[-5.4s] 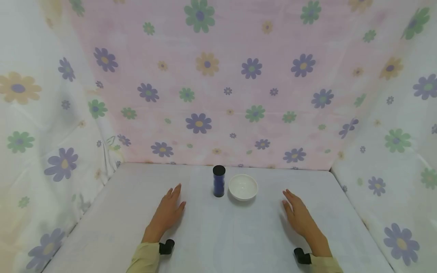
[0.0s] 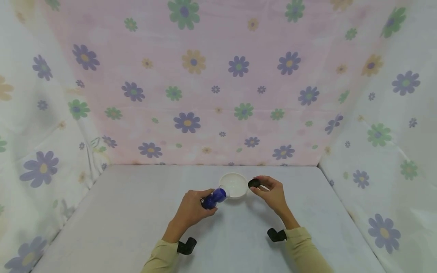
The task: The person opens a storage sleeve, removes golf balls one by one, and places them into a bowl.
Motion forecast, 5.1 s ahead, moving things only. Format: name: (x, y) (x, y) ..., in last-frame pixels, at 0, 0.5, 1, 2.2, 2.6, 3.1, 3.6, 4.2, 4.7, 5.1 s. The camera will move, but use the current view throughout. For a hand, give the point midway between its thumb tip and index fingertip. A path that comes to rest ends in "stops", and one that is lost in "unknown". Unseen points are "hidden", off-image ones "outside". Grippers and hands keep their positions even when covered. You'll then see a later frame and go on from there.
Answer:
clear plastic tube with black base: (214, 198) (213, 199) (212, 200) (211, 201) (209, 200) (204, 196) (202, 194) (203, 197) stops
black round cap: (254, 184) (259, 186) (260, 189) hidden (263, 194) stops
blue golf ball: (220, 195) (219, 196) (217, 197) (216, 200) (215, 198) (214, 196) (220, 197) (224, 196) (232, 194) (237, 189)
blue golf ball: (210, 202) (208, 203) (208, 204) (205, 203) (203, 200) (202, 197) (207, 196) (206, 197) (201, 198) (199, 199)
left hand: (212, 200) (210, 201) (209, 201) (207, 202) (204, 199) (202, 195) (202, 194) (204, 196) (202, 197) (200, 197)
right hand: (249, 184) (253, 186) (253, 189) (240, 193) (221, 195) (216, 195) (216, 196) (220, 195) (227, 194) (231, 190)

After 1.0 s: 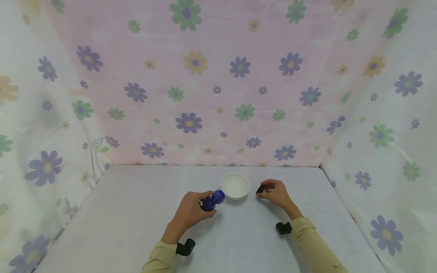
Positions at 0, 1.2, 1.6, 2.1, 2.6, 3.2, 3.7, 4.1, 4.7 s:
clear plastic tube with black base: (213, 200) (212, 201) (210, 200) (206, 196) (203, 195) (204, 197) (202, 198) (201, 198) (199, 198)
blue golf ball: (218, 197) (218, 200) (216, 198) (215, 196) (221, 197) (225, 196) (233, 194) (238, 190) (240, 181)
blue golf ball: (209, 204) (207, 204) (204, 200) (204, 198) (208, 196) (207, 197) (202, 198) (200, 199) (197, 199)
left hand: (210, 202) (208, 203) (205, 199) (204, 195) (203, 194) (206, 197) (203, 197) (202, 197) (199, 197)
right hand: (254, 190) (241, 193) (223, 195) (218, 195) (217, 196) (221, 195) (228, 195) (232, 191) (234, 181)

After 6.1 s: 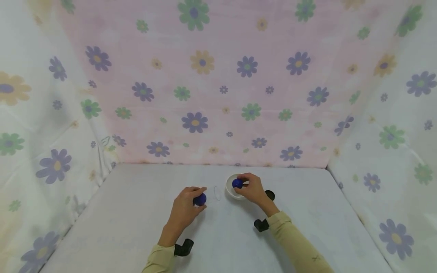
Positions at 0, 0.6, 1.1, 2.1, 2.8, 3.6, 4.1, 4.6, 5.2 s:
clear plastic tube with black base: (201, 199) (201, 197) (204, 197) (205, 190) (206, 191) (206, 196) stops
blue golf ball: (200, 199) (200, 198) (202, 198) (208, 191) (226, 193) (234, 194) (244, 192) (251, 183) (248, 181)
blue golf ball: hidden hidden hidden hidden (213, 192) (200, 201) (197, 202) stops
left hand: (201, 197) (202, 197) (204, 197) (206, 190) (207, 191) (208, 196) (205, 197) (204, 197) unknown
right hand: (231, 183) (233, 180) (234, 180) (220, 193) (222, 193) (228, 194) (239, 192) (246, 182) (242, 181)

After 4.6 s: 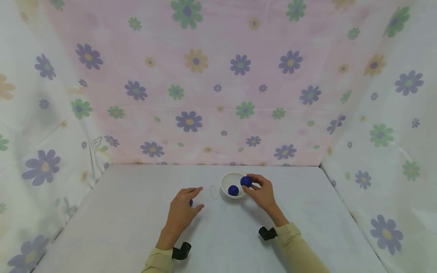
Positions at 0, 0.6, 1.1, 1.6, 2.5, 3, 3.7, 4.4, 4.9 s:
clear plastic tube with black base: (198, 198) (198, 197) (198, 195) (201, 195) (200, 190) (201, 189) (203, 192) stops
blue golf ball: (190, 202) (191, 201) (191, 200) (193, 196) (197, 188) (223, 194) (228, 193) (238, 187) (239, 185)
right hand: (241, 181) (237, 180) (238, 178) (228, 187) (216, 194) (216, 194) (223, 193) (232, 188) (232, 185)

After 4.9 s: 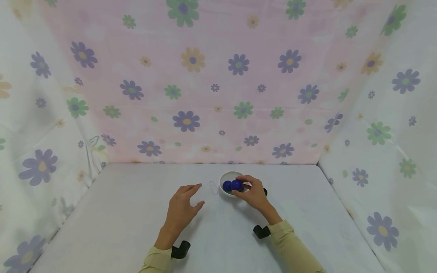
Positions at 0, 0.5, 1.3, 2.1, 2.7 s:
right hand: (230, 186) (231, 185) (242, 187) (254, 191) (262, 187)

